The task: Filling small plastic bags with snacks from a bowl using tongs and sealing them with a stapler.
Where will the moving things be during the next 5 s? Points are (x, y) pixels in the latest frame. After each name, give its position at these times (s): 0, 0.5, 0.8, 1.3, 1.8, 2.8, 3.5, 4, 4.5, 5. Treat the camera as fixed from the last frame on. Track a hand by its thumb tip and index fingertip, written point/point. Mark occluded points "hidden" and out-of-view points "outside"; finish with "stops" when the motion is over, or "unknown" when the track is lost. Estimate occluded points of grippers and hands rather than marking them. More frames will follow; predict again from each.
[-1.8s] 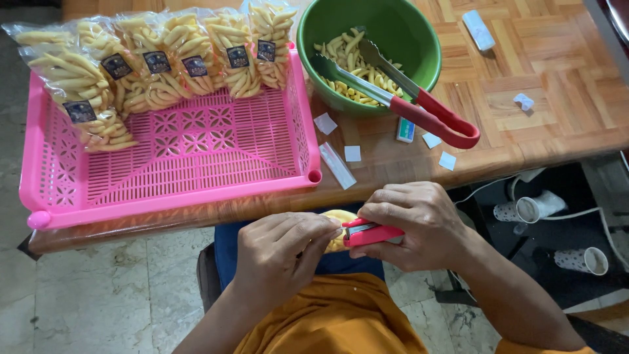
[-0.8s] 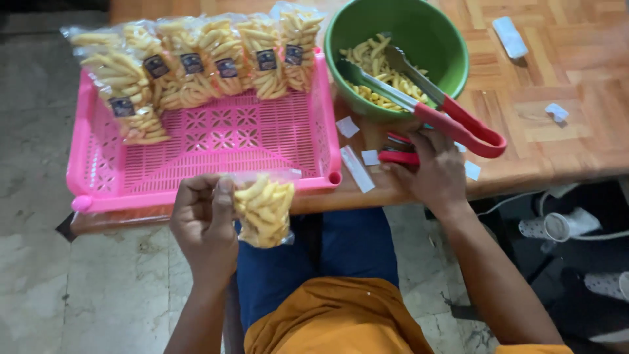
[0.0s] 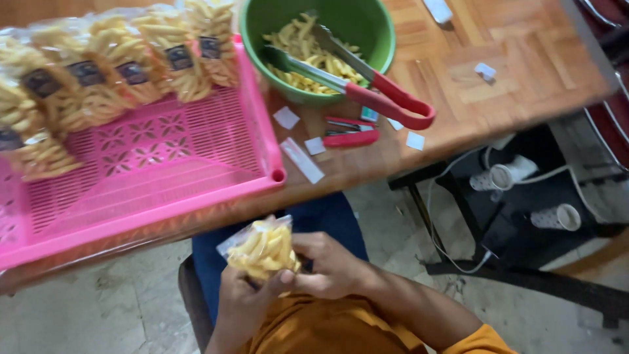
small clear bag of yellow snacks: (261, 250) (270, 283) (278, 281) (280, 282) (278, 279) (275, 284) (284, 305) (308, 295) stops
small dark label sticker: (415, 141) (415, 141) (423, 154) (435, 131) hidden hidden (333, 221) (321, 242) (317, 242) (315, 247)
white square sticker backing paper: (415, 141) (415, 141) (423, 154) (435, 131) hidden hidden hidden hidden hidden hidden
left hand: (289, 271)/(283, 264) (279, 278)/(274, 267) (289, 275)/(278, 259) (290, 276)/(284, 266) (288, 272)/(283, 264) (273, 276)/(274, 256) (285, 250)/(314, 228) (308, 245)/(319, 246) (308, 244)/(314, 257) (310, 247)/(315, 261)
right hand: (279, 278)/(278, 263) (418, 154)/(431, 127) (436, 157)/(427, 148) (424, 136)/(422, 151) (411, 108)/(412, 98) (391, 108)/(402, 92) (340, 214)/(339, 205) (326, 234)/(324, 226) (322, 234)/(318, 229) (320, 242)/(309, 231)

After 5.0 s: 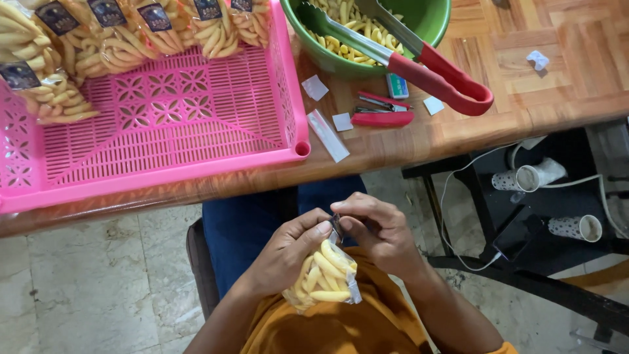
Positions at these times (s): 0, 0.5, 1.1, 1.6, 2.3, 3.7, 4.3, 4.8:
small clear bag of yellow snacks: (324, 276) (321, 278) (317, 278) (315, 275) (315, 268) (331, 261) (314, 259) (315, 260)
small dark label sticker: (336, 227) (331, 234) (331, 233) (328, 238) (361, 188) (391, 164) hidden hidden
white square sticker backing paper: hidden hidden (339, 219) (332, 224) (332, 220) (392, 177) hidden hidden
left hand: (330, 226)/(334, 241) (326, 230)/(324, 246) (322, 229)/(321, 245) (319, 229)/(322, 247) (314, 221)/(313, 241) (314, 228)/(333, 234) (321, 263)/(314, 228) (323, 263)/(320, 236)
right hand: (342, 222)/(332, 209) (338, 226)/(327, 218) (339, 226)/(332, 225) (335, 231)/(331, 231) (375, 190)/(377, 188) (398, 169)/(401, 170) (448, 99)/(459, 91) (444, 103)/(457, 97)

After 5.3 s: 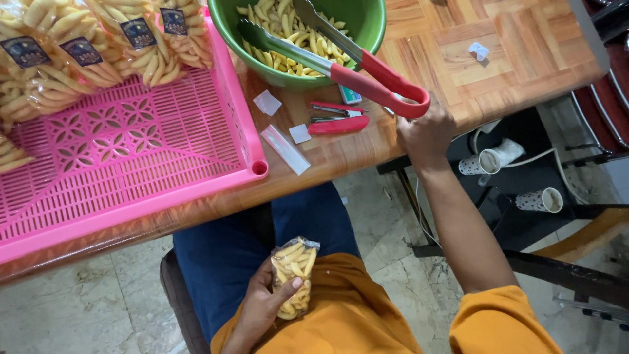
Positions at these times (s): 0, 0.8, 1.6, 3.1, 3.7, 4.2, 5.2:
small clear bag of yellow snacks: (293, 276) (276, 241) (261, 234) (249, 240) (257, 251) (257, 289) outside
small dark label sticker: hidden (331, 208) (275, 241) (264, 242) (274, 256) (268, 297) outside
left hand: (301, 279)/(296, 250) (284, 249)/(274, 218) (231, 254)/(247, 212) (254, 245)/(241, 219) (267, 255)/(242, 225) (262, 291)/(227, 236) (221, 276)/(213, 253)
right hand: (399, 109)/(418, 93) (346, 223)/(349, 229) (305, 277)/(284, 254) (283, 269)/(283, 227) (286, 248)/(292, 239) (250, 275)/(253, 247) outside

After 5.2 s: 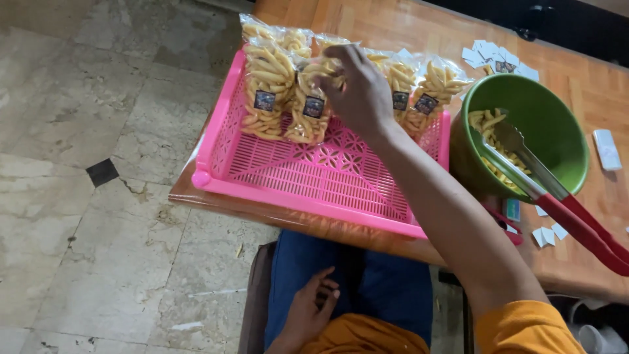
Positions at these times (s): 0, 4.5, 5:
right hand: (314, 79)/(326, 55) outside (428, 352)/outside

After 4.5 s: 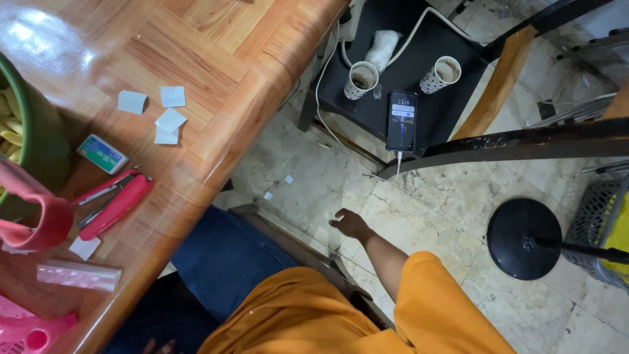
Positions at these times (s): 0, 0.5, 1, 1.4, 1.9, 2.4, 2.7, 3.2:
green bowl of snacks: (18, 138) (18, 138) (18, 138) (18, 138) (18, 138) outside outside outside
metal tongs with red handles: (20, 205) (20, 205) (20, 205) (20, 205) (20, 205) (19, 180) (84, 121) (91, 52)
right hand: (329, 222)/(336, 217) (324, 223)/(331, 219) (308, 213)/(314, 211) (269, 213)/(274, 222) (133, 82)/(139, 84) outside outside/(8, 22) outside

